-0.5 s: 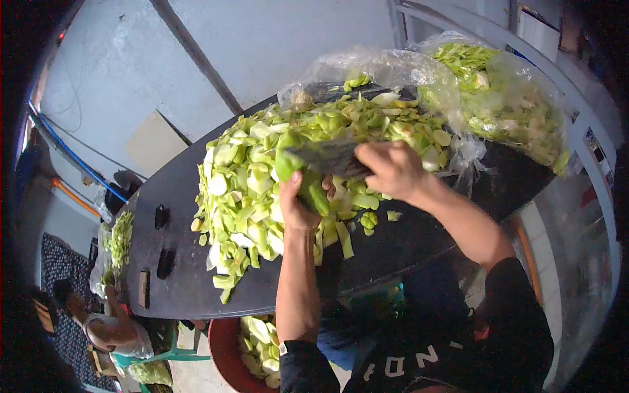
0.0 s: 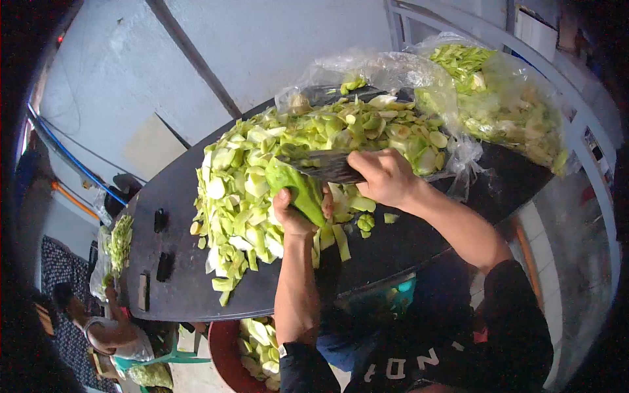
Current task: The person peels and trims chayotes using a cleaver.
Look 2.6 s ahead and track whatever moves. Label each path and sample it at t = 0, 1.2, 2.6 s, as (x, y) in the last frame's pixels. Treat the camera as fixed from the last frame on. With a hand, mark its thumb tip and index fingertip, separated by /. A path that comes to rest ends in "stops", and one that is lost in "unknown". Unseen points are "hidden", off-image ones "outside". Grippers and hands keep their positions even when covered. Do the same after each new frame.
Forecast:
green chayote: (297, 189) (288, 167) (292, 165)
dark steel cleaver: (329, 167) (336, 160) (351, 126)
left hand: (280, 191)/(313, 166) (297, 176)/(292, 165) (313, 175)/(269, 169)
right hand: (356, 178)/(356, 165) (358, 172)/(356, 160) (373, 141)/(372, 133)

